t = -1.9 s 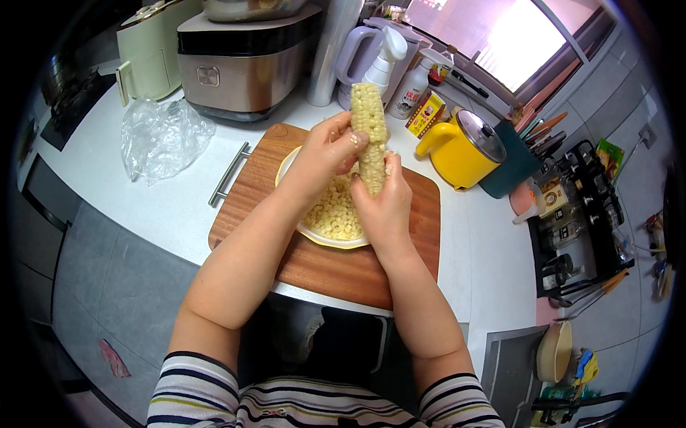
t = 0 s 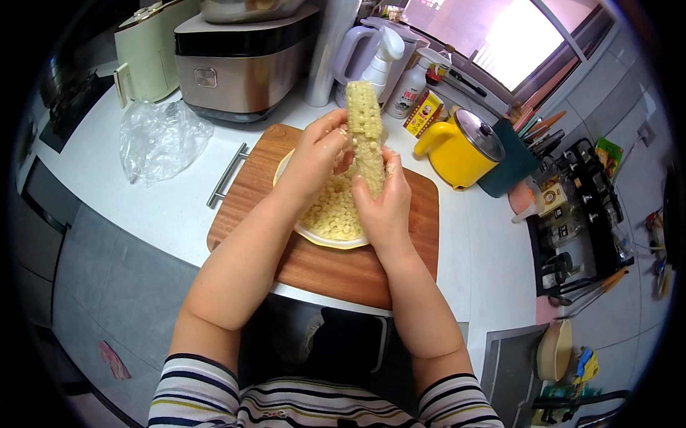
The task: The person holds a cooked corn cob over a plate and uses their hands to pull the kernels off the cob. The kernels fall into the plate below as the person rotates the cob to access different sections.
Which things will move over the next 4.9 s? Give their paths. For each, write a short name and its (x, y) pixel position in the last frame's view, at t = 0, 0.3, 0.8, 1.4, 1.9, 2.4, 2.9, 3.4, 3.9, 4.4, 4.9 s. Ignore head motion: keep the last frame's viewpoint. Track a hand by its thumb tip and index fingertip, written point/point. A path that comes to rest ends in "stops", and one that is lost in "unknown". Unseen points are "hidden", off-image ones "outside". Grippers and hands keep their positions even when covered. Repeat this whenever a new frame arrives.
left hand: (355, 135)/(367, 120) (366, 134)/(368, 121) (356, 137)/(365, 117) (354, 139)/(366, 117) (362, 136)/(368, 120) (355, 143)/(369, 117) (359, 148)/(365, 119) (358, 145)/(368, 120) (359, 139)/(367, 116) stops

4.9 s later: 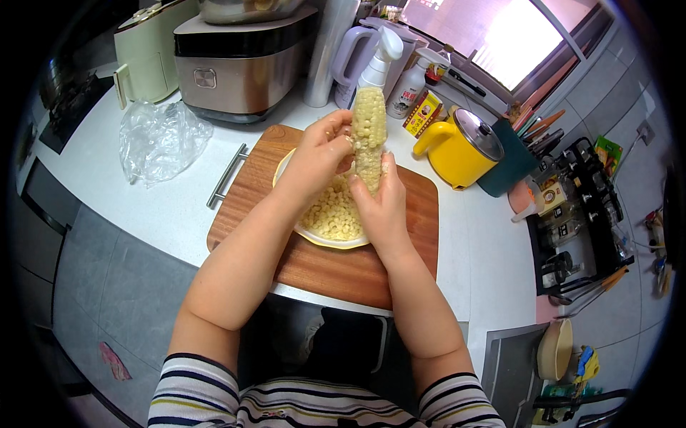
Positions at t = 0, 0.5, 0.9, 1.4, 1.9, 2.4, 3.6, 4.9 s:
left hand: (356, 139)/(367, 120) (361, 137)/(368, 122) (370, 140)/(369, 118) (353, 145)/(364, 119) (361, 139)/(369, 124) (367, 142)/(371, 122) (350, 135)/(363, 120) (355, 136)/(368, 123)

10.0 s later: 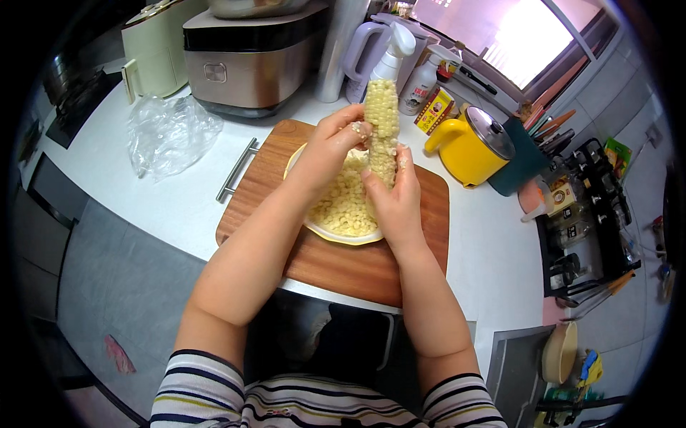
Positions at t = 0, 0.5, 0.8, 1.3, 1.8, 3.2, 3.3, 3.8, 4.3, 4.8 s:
pale yellow corn cob: (382, 134) (402, 124) (410, 127) (422, 135) (441, 135) (377, 140) (379, 139) (377, 140) (380, 138) (374, 139)
left hand: (367, 125)/(378, 114) (372, 129)/(382, 120) (388, 131)/(390, 128) (397, 134)/(395, 139) (422, 149)/(425, 135) (361, 138)/(377, 114) (361, 135)/(377, 116) (369, 133)/(378, 118) (368, 137)/(382, 115) (363, 134)/(377, 115)
right hand: (364, 171)/(381, 145) (374, 168)/(383, 148) (389, 163)/(402, 143) (401, 159)/(422, 133) (427, 176)/(426, 165) (361, 176)/(374, 158) stops

